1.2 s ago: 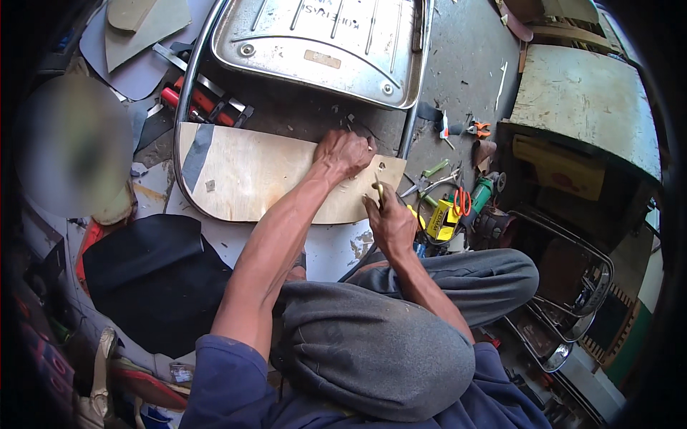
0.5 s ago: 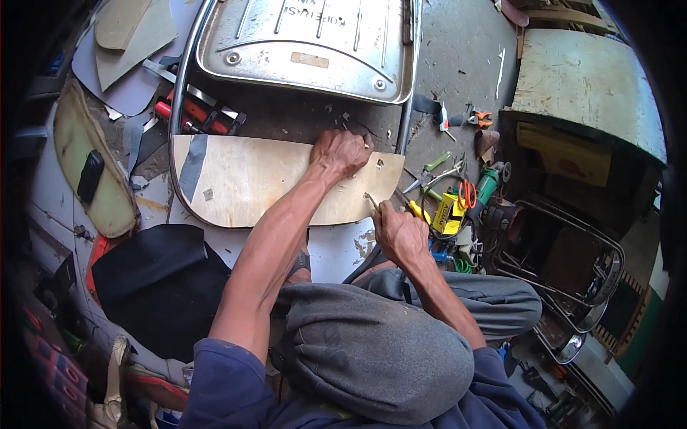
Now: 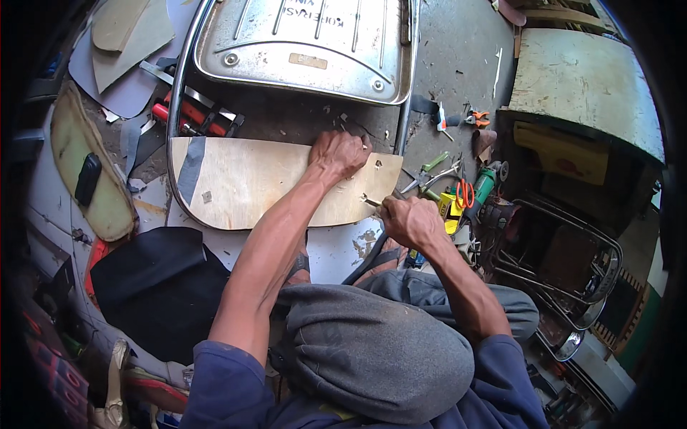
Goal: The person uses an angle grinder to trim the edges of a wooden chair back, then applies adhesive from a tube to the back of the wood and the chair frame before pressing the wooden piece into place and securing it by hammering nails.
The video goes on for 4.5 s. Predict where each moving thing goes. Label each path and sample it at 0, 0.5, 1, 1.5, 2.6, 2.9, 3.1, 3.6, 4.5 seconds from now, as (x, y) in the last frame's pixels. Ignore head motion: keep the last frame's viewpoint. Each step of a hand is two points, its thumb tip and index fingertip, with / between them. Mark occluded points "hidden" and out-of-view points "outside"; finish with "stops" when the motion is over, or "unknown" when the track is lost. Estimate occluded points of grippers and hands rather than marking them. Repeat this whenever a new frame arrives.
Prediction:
pale yellow utility knife: (376, 205) (385, 199) (410, 197) (368, 212) (360, 206) (359, 206) (358, 206) (413, 214) (508, 230)
left hand: (370, 140)/(351, 157) (367, 140)/(351, 157) (365, 142)/(348, 154) (353, 144)/(342, 144) (364, 142)/(345, 155) (366, 141)/(347, 156) (365, 142)/(346, 157) (356, 145)/(349, 143) (357, 136)/(337, 145)
right hand: (385, 208)/(395, 212) (385, 204)/(390, 214) (412, 204)/(414, 215) (367, 218)/(370, 225) (354, 212)/(349, 222) (349, 213)/(354, 222) (344, 223)/(357, 224) (362, 227)/(373, 219) (508, 246)/(509, 238)

